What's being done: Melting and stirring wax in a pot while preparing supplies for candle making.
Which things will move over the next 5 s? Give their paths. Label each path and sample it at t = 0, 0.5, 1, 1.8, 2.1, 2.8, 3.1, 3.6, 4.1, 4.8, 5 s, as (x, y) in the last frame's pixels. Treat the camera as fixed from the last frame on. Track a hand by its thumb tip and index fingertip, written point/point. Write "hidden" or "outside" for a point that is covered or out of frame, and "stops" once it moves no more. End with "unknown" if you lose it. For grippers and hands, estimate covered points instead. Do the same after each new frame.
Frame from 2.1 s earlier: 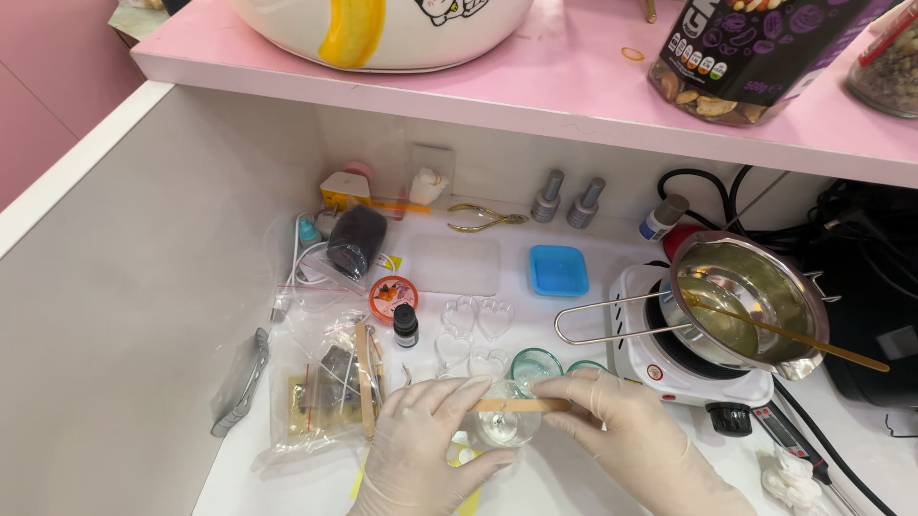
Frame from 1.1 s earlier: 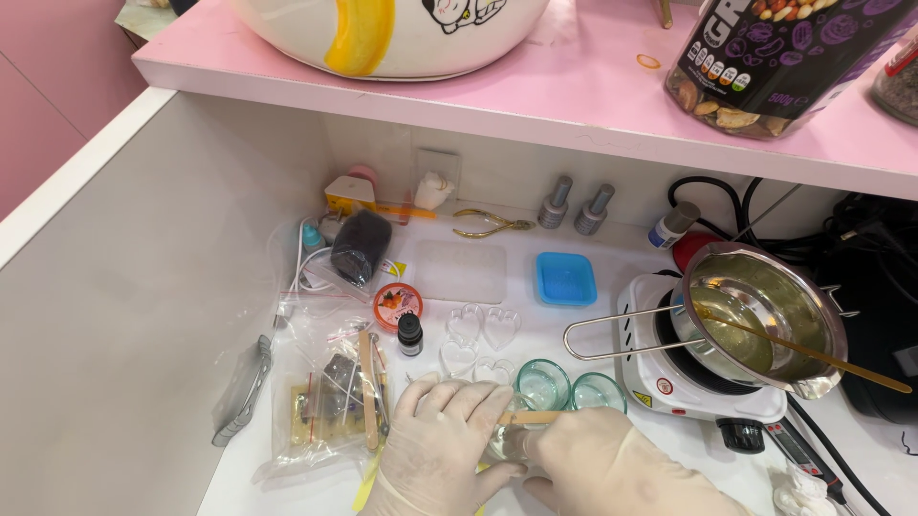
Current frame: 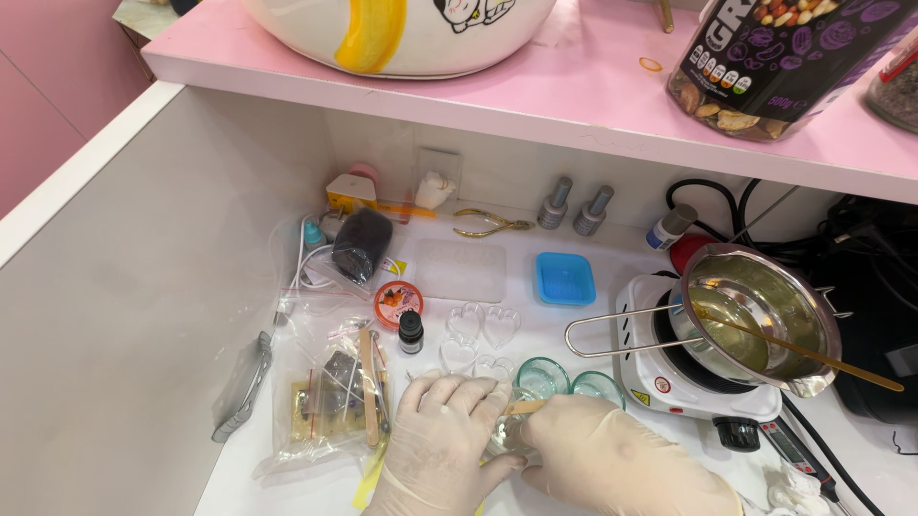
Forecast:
large clear zip bag of supplies: (327, 391) (327, 391) (327, 391) (327, 391) (327, 391) (327, 391) (327, 391) (327, 391) (326, 378) (289, 328) (277, 302)
left hand: (513, 464)/(508, 390) (513, 464)/(506, 386) (512, 462)/(506, 387) (509, 458)/(506, 388) (525, 458)/(505, 381) (490, 428)/(494, 398) (481, 433)/(487, 403) (492, 443)/(477, 385) (304, 377)/(276, 355) (243, 344)/(233, 339) (222, 334)/(211, 327)
right hand: (541, 473)/(535, 461) (542, 474)/(525, 461) (549, 480)/(516, 450) (538, 468)/(532, 468) (532, 476)/(521, 448) (598, 420)/(585, 396) (566, 418)/(553, 378) (575, 420)/(555, 387) (623, 416)/(607, 381) (631, 411)/(612, 380) (635, 411)/(614, 382)

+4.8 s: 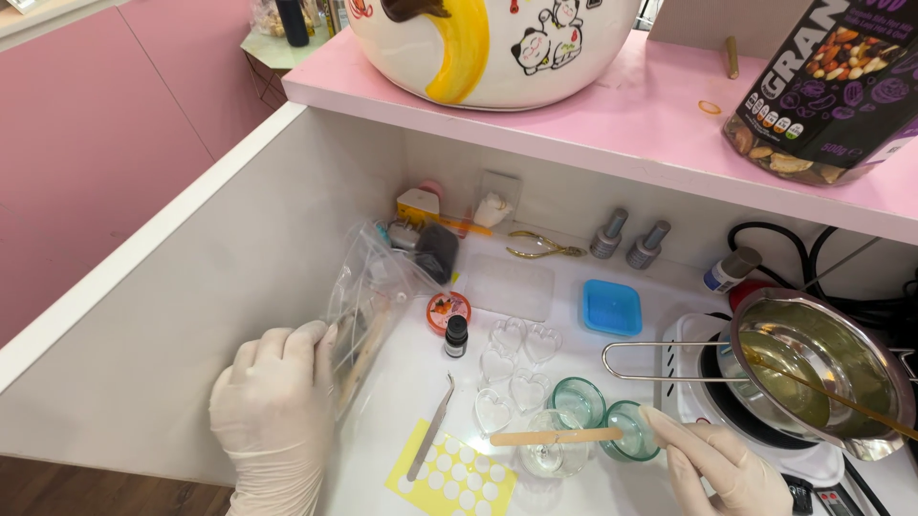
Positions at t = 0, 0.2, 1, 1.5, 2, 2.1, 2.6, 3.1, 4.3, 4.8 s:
large clear zip bag of supplies: (359, 327) (354, 303) (462, 475) (454, 492) (420, 489) (422, 487) (456, 482) (403, 399) (483, 387) (448, 366)
left hand: (320, 336)/(313, 330) (306, 325)/(301, 317) (378, 474)/(376, 470) (393, 476)/(392, 475) outside (470, 514)/outside (432, 503)/outside (421, 452)/(425, 461) (431, 418)/(443, 398) (346, 400)/(389, 400)
right hand: (674, 457)/(656, 421) (679, 458)/(659, 424) (569, 499)/(560, 480) outside outside outside (522, 466)/(554, 483) (475, 433)/(422, 378) (511, 408)/(509, 389) (565, 336)/(549, 327)

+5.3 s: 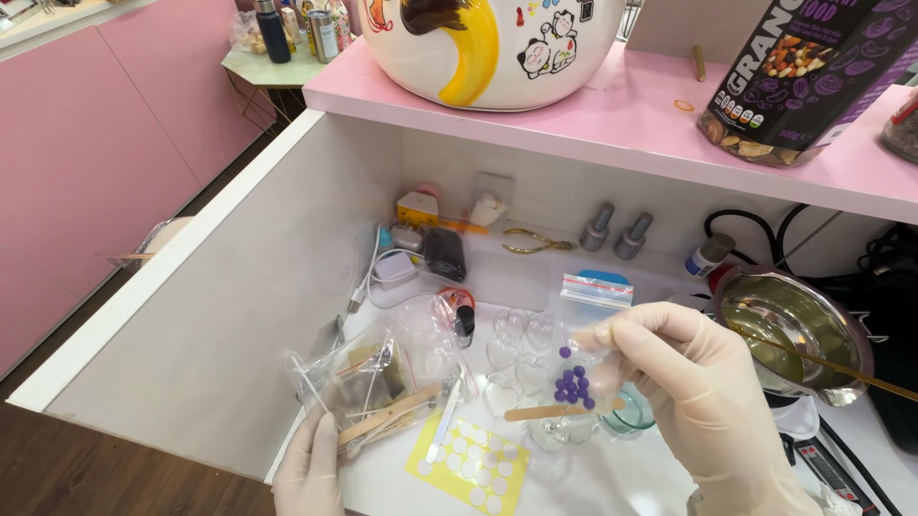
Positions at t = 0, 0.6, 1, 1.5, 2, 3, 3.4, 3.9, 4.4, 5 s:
large clear zip bag of supplies: (380, 380) (393, 405) (378, 419) (378, 419) (327, 426) (341, 417) stops
small zip bag of purple beads: (585, 348) (607, 389) (571, 410) (543, 412) (531, 366) (425, 373) (414, 368) (400, 362) (387, 356) (387, 356)
small brown essential oil bottle with black cap: (463, 327) (463, 327) (463, 327) (463, 327) (463, 327) (463, 327) (466, 332) (491, 336) (550, 383) (533, 380)
left hand: (328, 429)/(331, 399) (355, 404)/(305, 383) (569, 479)/(542, 453) (555, 449)/(538, 444) (473, 440)/(448, 330) (438, 406)/(412, 323) (483, 346)/(449, 306) (476, 334)/(483, 299) (521, 383)/(548, 301) (513, 364)/(532, 310)
right hand: (630, 333)/(615, 334) (649, 379)/(635, 380) (611, 393)/(599, 393) (574, 412)/(571, 414) (571, 372)/(561, 369) (502, 376)/(492, 348) (628, 361)/(599, 340) (583, 388)/(562, 347) (556, 451)/(560, 402) (531, 443)/(554, 390)

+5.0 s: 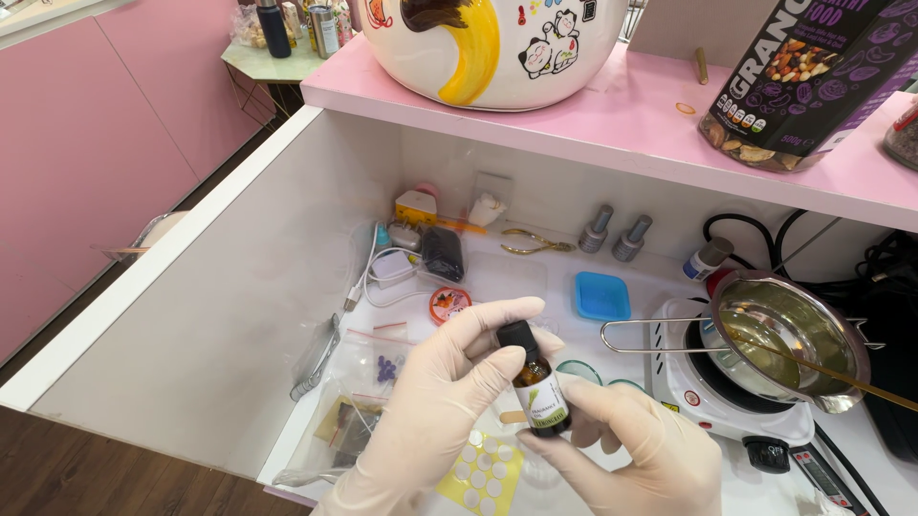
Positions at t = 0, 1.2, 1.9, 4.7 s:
small brown essential oil bottle with black cap: (535, 380) (475, 337) stops
round orange container: (450, 304) (440, 310) (508, 376) (419, 331)
left hand: (515, 363)/(535, 309) (444, 334)/(422, 296) (485, 388)/(507, 334) (456, 398)/(463, 396)
right hand: (532, 443)/(556, 390) (730, 399)/(730, 361) (554, 456)/(555, 357) unknown

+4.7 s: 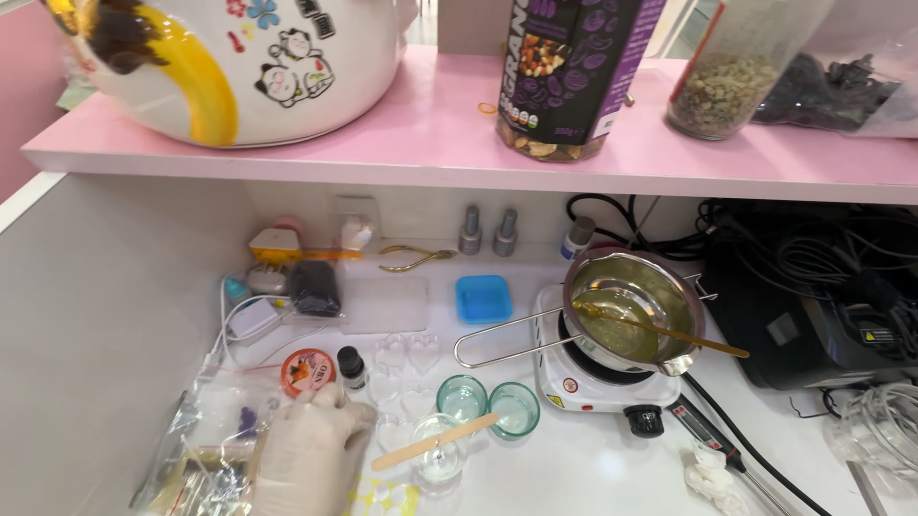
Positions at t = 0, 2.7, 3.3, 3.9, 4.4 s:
round orange container: (307, 373) (292, 369) (410, 514) outside outside
left hand: (358, 434)/(366, 429) (275, 369)/(278, 366) (402, 478)/(405, 449) (390, 493)/(368, 405) (384, 486)/(374, 398)

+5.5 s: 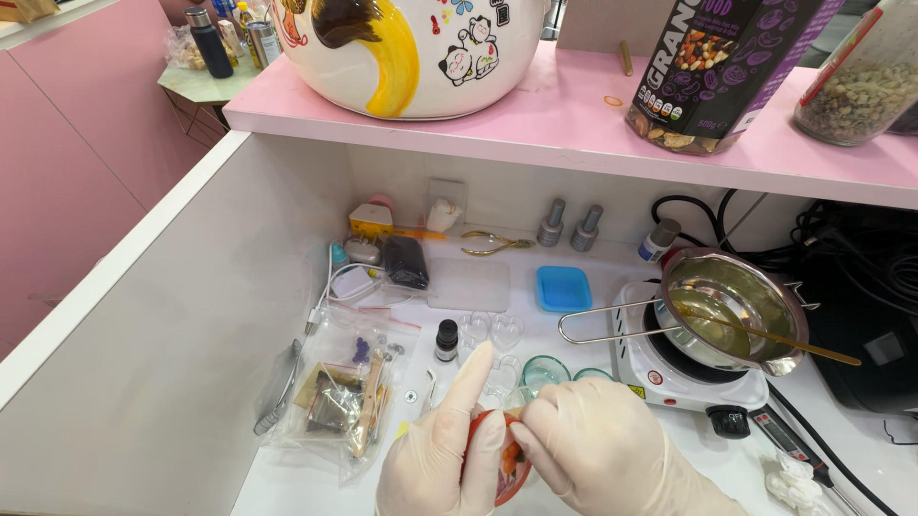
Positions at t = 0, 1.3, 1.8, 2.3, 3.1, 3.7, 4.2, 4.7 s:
round orange container: (498, 457) (518, 442) (572, 446) (674, 460) (751, 509) outside (736, 463) (750, 450)
left hand: (495, 428)/(483, 358) (506, 415)/(497, 367) (565, 435)/(560, 381) (653, 453)/(648, 404) (671, 473)/(684, 451) outside/(759, 495) (727, 476)/(714, 414) (737, 467)/(740, 436)
right hand: (518, 430)/(528, 428) (568, 410)/(565, 436) (596, 418)/(607, 428) (744, 450)/(776, 476) outside outside outside outside

